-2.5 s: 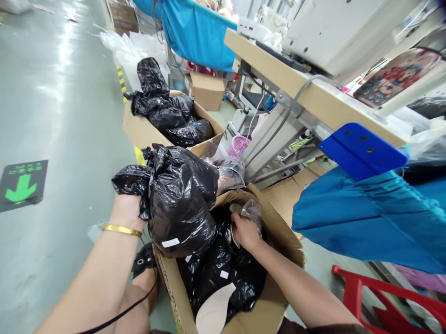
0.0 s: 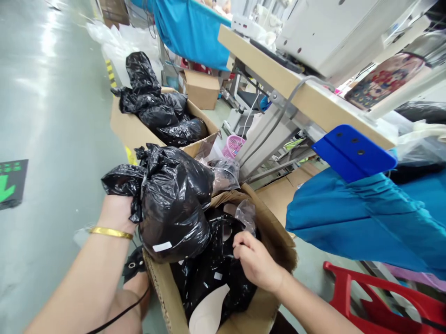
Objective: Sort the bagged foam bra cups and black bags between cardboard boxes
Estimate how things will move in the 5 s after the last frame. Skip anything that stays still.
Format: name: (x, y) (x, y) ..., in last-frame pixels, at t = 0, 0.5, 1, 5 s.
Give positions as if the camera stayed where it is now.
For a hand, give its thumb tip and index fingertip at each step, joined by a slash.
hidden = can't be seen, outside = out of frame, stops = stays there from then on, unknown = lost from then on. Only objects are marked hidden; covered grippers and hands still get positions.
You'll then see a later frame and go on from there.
black plastic bag with white label: (173, 202) (161, 201) (150, 200) (157, 210)
knotted black plastic bag: (210, 267) (210, 267) (195, 276) (210, 168)
right hand: (242, 249)/(236, 251) (283, 233)/(273, 234) (199, 294)/(199, 272) (211, 186)/(205, 178)

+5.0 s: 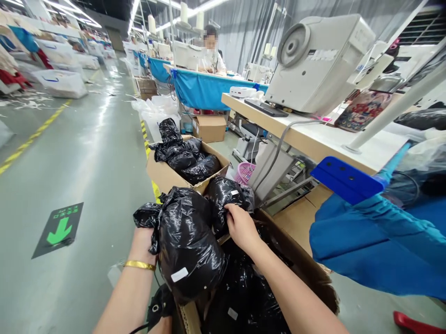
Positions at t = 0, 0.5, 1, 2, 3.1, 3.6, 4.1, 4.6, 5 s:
black plastic bag with white label: (187, 241) (217, 218) (208, 216) (240, 218) (233, 211) (236, 217) stops
black plastic bag with white label: (237, 299) (237, 299) (237, 299) (237, 299) (237, 299) (243, 305) (242, 304) (225, 198) (230, 202)
left hand: (168, 210)/(161, 211) (223, 177)/(221, 183) (205, 196)/(204, 184) (234, 198)/(238, 194) (216, 231)/(236, 223) (231, 257)/(249, 245) (222, 244)/(231, 239) unknown
right hand: (229, 215)/(223, 208) (224, 226)/(246, 198) (217, 225)/(234, 208) (240, 249)/(253, 217) (280, 179)/(278, 181) (253, 272)/(247, 267) (255, 310)/(262, 314) (253, 184)/(254, 187) (276, 224)/(273, 216)

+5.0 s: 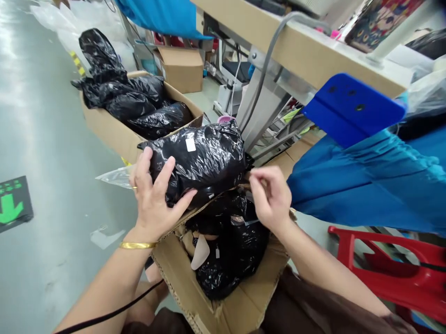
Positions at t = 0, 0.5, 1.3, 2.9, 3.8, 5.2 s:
black plastic bag with white label: (197, 160) (198, 144) (206, 156) (213, 169) stops
large glossy black plastic bag: (245, 243) (245, 243) (249, 246) (246, 74) (148, 115) (148, 115)
left hand: (191, 189)/(174, 158) (196, 176)/(198, 156) (201, 191)/(206, 168) (182, 194)/(193, 176) (206, 200)/(198, 184) (204, 218)/(221, 196)
right hand: (249, 180)/(247, 172) (224, 185)/(224, 161) (248, 256)/(251, 257) (227, 174)/(223, 149) (195, 173)/(200, 175) (233, 220)/(233, 211)

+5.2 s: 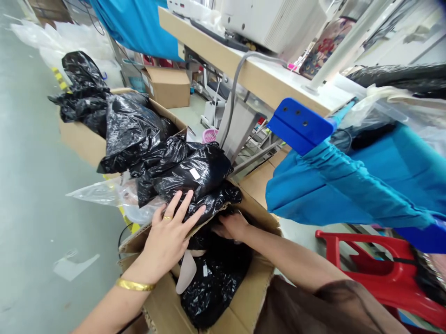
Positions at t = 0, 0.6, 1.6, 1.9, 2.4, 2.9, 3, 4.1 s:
black plastic bag with white label: (217, 201) (217, 201) (217, 201) (217, 201) (217, 201) (217, 201) (194, 226) (196, 227)
small black plastic bag: (224, 237) (220, 243) (225, 254) (227, 244) (227, 248) (207, 263) stops
clear bag of foam bra cups: hidden (225, 281) (248, 295) (239, 281) (199, 292) stops
left hand: (188, 231)/(205, 207) (189, 233)/(205, 207) (194, 248)/(206, 214) (194, 250)/(207, 216) (190, 239)/(199, 213) (177, 212)/(186, 213) (165, 199)/(171, 200) (157, 204)/(150, 188)
right hand: (220, 232)/(221, 223) (236, 272)/(231, 269) (267, 284)/(269, 283) (243, 273)/(244, 257) (228, 236)/(229, 233) (217, 225)/(217, 224) (209, 220)/(212, 222) (212, 212)/(213, 215)

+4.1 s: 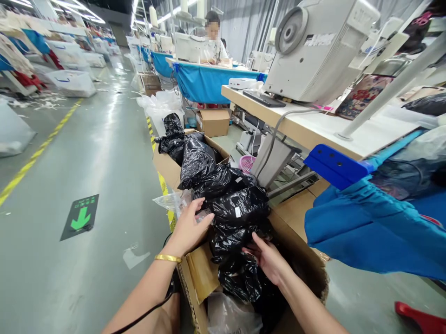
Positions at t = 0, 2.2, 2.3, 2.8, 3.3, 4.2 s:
black plastic bag with white label: (237, 239) (421, 115) (411, 112) (440, 123) stops
black plastic bag with white label: (237, 206) (303, 101) (302, 103) (299, 106) stops
small black plastic bag: (242, 276) (242, 276) (242, 276) (242, 276) (256, 285) (301, 269)
left hand: (209, 213)/(205, 200) (311, 71)/(282, 92) (313, 69)/(283, 88) (269, 185)/(263, 177) (234, 277)/(240, 276) (270, 272)/(269, 264)
right hand: (250, 230)/(249, 234) (427, 98)/(404, 118) (426, 97)/(402, 114) outside/(437, 145) (270, 330)/(266, 272) (280, 300)/(274, 303)

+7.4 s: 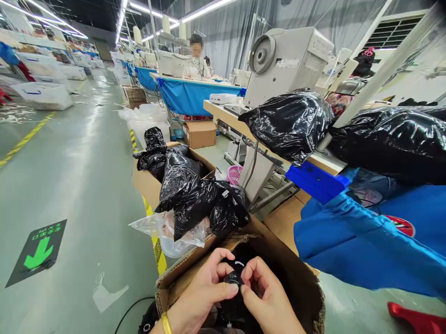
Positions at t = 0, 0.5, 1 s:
small black plastic bag: (234, 286) (236, 229) (220, 205)
left hand: (240, 290)/(233, 262) (226, 239)/(224, 224) (217, 230)/(212, 221)
right hand: (242, 288)/(245, 285) (241, 235)/(241, 239) (216, 187)/(212, 181)

